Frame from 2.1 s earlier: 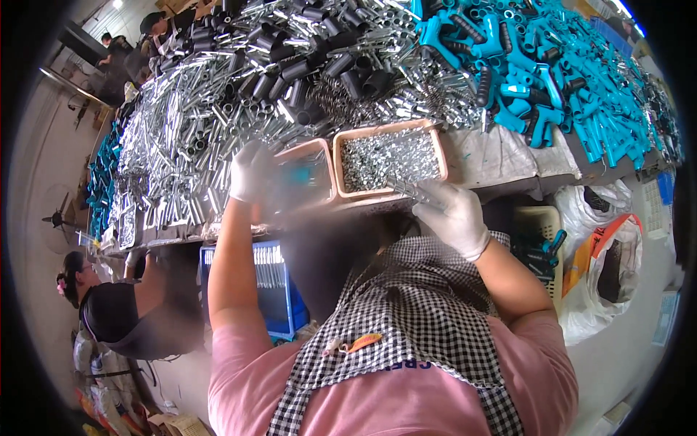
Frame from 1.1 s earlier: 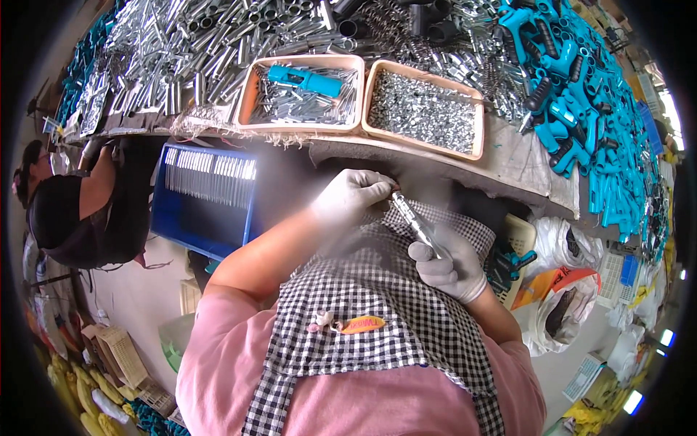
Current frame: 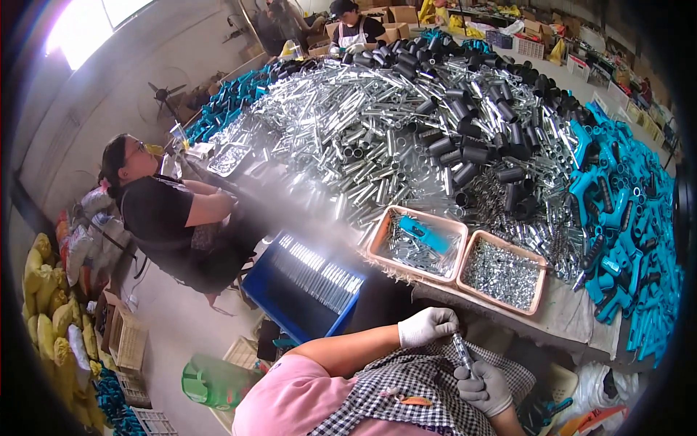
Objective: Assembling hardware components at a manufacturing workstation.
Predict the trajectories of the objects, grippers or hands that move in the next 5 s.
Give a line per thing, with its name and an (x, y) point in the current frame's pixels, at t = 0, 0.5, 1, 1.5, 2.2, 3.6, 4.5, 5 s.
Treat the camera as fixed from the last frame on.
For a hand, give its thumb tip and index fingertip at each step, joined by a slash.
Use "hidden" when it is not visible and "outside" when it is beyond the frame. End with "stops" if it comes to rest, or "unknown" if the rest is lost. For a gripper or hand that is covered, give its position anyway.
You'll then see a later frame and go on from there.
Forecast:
silver metal valve tube: (464, 354) (464, 352) (479, 339) (487, 333) (482, 362) hidden hidden hidden
teal plastic barrel sleeve: (424, 234) (424, 234) (424, 234) (433, 225) (452, 346) (461, 365) (451, 372) (493, 348)
left hand: (458, 325)/(453, 332) (456, 324)/(451, 331) (395, 249)/(393, 225) (410, 236)/(421, 214) (424, 348)/(440, 328) (452, 359)/(448, 351) (438, 377)/(437, 354) (484, 338)/(504, 309)
right hand: (473, 370)/(464, 370) (472, 367)/(462, 355) (483, 355)/(484, 346) (488, 352)/(496, 337) (467, 371)/(480, 354) (452, 372)/(463, 362) (444, 379)/(456, 362) (485, 362)/(496, 340)

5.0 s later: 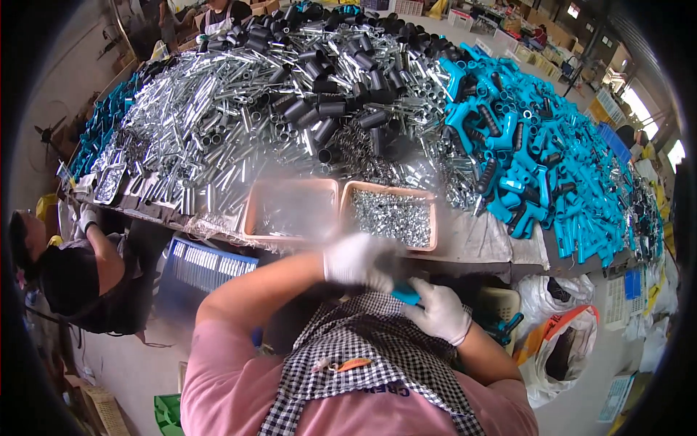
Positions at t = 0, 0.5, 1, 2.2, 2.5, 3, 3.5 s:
silver metal valve tube: hidden hidden hidden (433, 307) (430, 300) (437, 304) (416, 320)
teal plastic barrel sleeve: (405, 294) (398, 275) (400, 281) (417, 257) (412, 250) (411, 272) (391, 294)
left hand: (389, 287)/(400, 253) (378, 217)/(371, 215) (385, 275)/(386, 265) (376, 223)/(377, 222) (384, 219)/(380, 218) (392, 255)/(389, 250) (375, 290)/(368, 285)
right hand: (402, 310)/(405, 286) (412, 301)/(418, 277) (404, 295)/(406, 272) (424, 282)/(422, 255) (423, 273)/(415, 253) (427, 272)/(411, 266) (400, 295)/(382, 279)

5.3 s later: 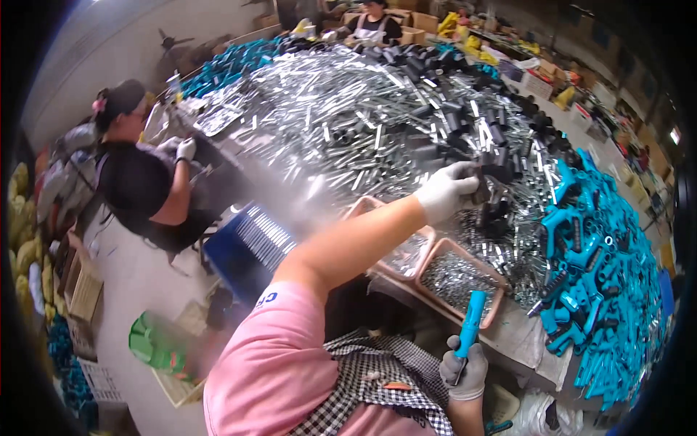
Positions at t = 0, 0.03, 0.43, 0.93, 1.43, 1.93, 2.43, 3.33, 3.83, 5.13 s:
silver metal valve tube: (457, 373) (453, 375) (415, 369) (392, 368) (420, 313) hidden hidden hidden hidden hidden
teal plastic barrel sleeve: (470, 324) (465, 324) (409, 314) (393, 343) (402, 348) hidden hidden hidden hidden hidden
black cylindrical grip: (478, 187) (467, 192) (392, 234) (400, 316) (390, 363) (423, 336) (425, 347) (420, 336) (393, 367) (403, 326)
teal pistol-shaped handle: hidden hidden hidden hidden hidden hidden hidden (498, 364) (432, 376) (460, 337)
left hand: (477, 181)/(478, 167) (466, 186)/(470, 173) (380, 232)/(399, 212) (400, 292)/(421, 291) (423, 321)/(426, 334) (411, 349)/(418, 328) (409, 361)/(410, 342) (404, 340)/(413, 324) (367, 369)/(377, 358) (386, 329)/(396, 317)
right hand: (477, 347)/(458, 335) (474, 347)/(454, 334) (429, 340)/(405, 313) (399, 342)/(382, 339) (530, 273)/(537, 267) (449, 338)/(455, 331) (436, 358)/(453, 327) (505, 369)/(502, 343) (426, 387)/(426, 374) (480, 351)/(501, 326)

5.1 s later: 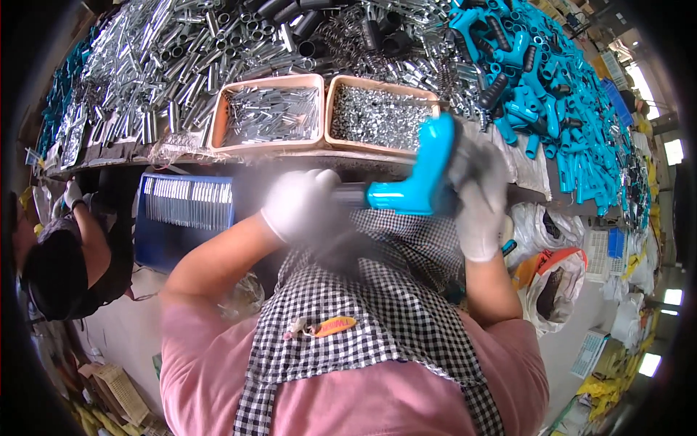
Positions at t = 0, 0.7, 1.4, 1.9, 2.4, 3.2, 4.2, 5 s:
silver metal valve tube: hidden hidden hidden hidden (316, 71) (365, 199) (381, 213) (379, 221)
black cylindrical grip: (348, 196) (362, 246) (358, 250) (352, 234) (352, 155) hidden hidden hidden
teal pistol-shaped handle: (423, 180) (426, 240) (423, 252) (402, 238) (374, 212) hidden hidden hidden
left hand: (333, 209)/(336, 190) (337, 232)/(337, 217) (345, 249)/(344, 236) (338, 248)/(341, 231) (320, 110)/(328, 84) (362, 206)/(359, 218) (389, 225)/(384, 203) (385, 235)/(373, 218)
right hand: (455, 189)/(466, 151) (458, 208)/(445, 162) (451, 273)/(431, 217) (406, 268)/(400, 222) (363, 237)/(382, 168) (481, 129)/(478, 131) (397, 219)/(392, 210) (392, 229)/(395, 211)

